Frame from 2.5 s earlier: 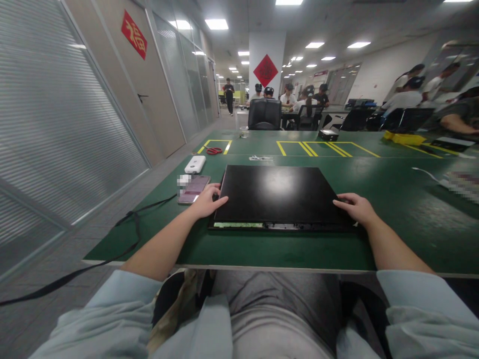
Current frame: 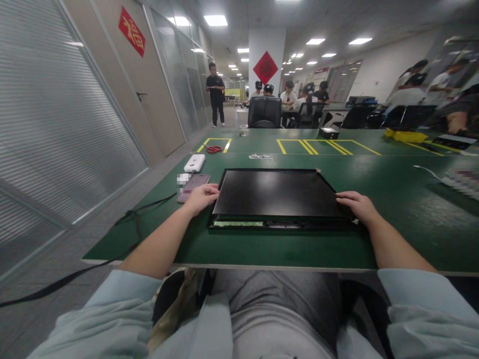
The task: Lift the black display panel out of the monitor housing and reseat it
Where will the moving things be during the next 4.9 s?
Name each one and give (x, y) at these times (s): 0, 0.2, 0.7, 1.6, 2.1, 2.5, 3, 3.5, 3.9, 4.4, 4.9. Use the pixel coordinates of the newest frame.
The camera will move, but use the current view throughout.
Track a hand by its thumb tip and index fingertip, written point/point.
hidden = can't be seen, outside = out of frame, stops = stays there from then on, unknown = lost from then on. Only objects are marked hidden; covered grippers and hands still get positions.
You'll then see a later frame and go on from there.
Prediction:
left hand: (225, 196)/(219, 195) (224, 195)/(219, 194) (225, 196)/(222, 192) (221, 199)/(225, 194) (217, 200)/(226, 194) (217, 200)/(226, 194) (217, 199)/(225, 194) (220, 198)/(224, 188) (221, 193)/(223, 182) stops

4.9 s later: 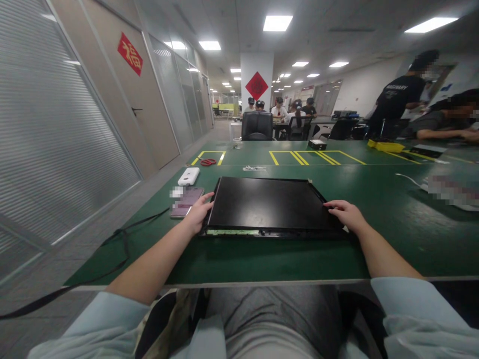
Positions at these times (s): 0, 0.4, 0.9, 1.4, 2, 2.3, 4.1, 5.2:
black display panel: (269, 202) (270, 200) (271, 201) (272, 197) (279, 193) (288, 189) hidden (271, 192)
left hand: (220, 202)/(214, 193) (220, 203)/(221, 194) (222, 201)/(224, 196) (225, 204)/(225, 188) (224, 204)/(225, 195) (226, 204)/(223, 193) (224, 201)/(221, 196) (219, 206)/(220, 195)
right hand: (329, 210)/(324, 207) (329, 210)/(324, 205) (329, 211)/(324, 205) (329, 204)/(327, 203) (344, 196)/(337, 194) (350, 199)/(344, 189) unknown

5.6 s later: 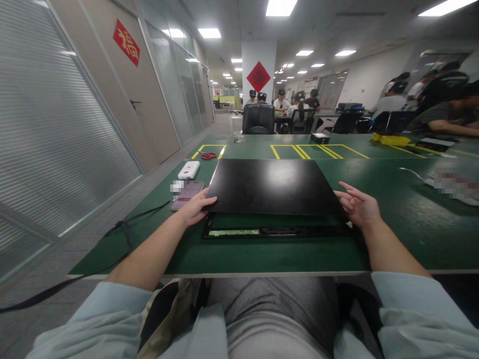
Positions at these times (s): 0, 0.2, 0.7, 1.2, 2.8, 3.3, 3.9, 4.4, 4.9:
black display panel: (272, 186) (271, 190) (271, 194) stops
right hand: (343, 193)/(340, 184) (339, 194)/(336, 187) (333, 194)/(333, 191) (334, 194)/(334, 193) stops

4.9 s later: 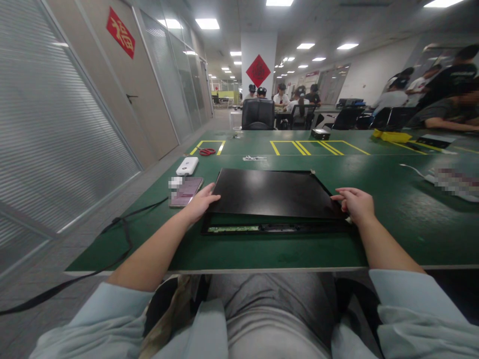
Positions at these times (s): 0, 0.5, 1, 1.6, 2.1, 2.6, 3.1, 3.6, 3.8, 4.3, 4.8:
right hand: (337, 191)/(337, 191) (340, 192)/(338, 191) (333, 199)/(329, 196) (329, 201)/(325, 199) stops

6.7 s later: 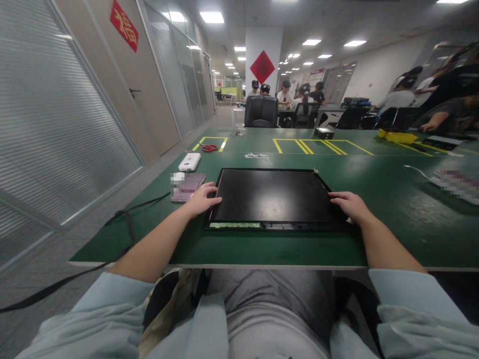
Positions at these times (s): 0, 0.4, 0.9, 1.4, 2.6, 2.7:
left hand: (223, 200)/(221, 192) (224, 200)/(222, 193) (226, 201)/(224, 190) (232, 217)/(236, 197) (228, 203)/(230, 193) (227, 201)/(228, 192)

